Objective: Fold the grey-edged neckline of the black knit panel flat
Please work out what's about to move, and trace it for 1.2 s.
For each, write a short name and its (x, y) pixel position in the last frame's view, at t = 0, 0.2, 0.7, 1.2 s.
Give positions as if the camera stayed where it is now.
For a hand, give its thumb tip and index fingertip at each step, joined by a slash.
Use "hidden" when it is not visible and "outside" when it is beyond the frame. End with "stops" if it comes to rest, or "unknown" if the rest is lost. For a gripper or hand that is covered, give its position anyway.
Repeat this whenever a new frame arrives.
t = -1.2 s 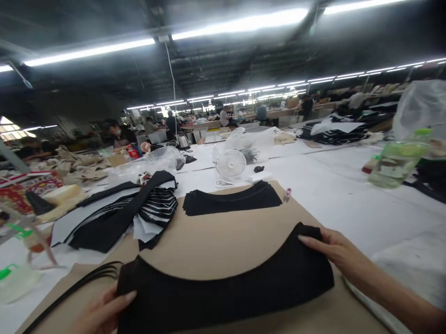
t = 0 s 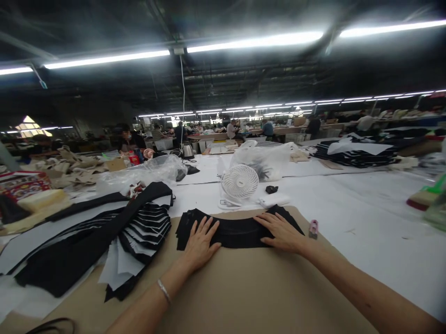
black knit panel with grey-edged neckline: (241, 236) (238, 235) (237, 237) (230, 231)
stack of curved black knit panels: (240, 228) (240, 228) (237, 232) (229, 227)
left hand: (219, 244)/(220, 223) (220, 242)/(219, 222) (221, 242)/(221, 217) (210, 233)/(211, 220)
right hand: (264, 239)/(254, 219) (260, 236)/(251, 218) (260, 234)/(251, 219) (247, 229)/(241, 218)

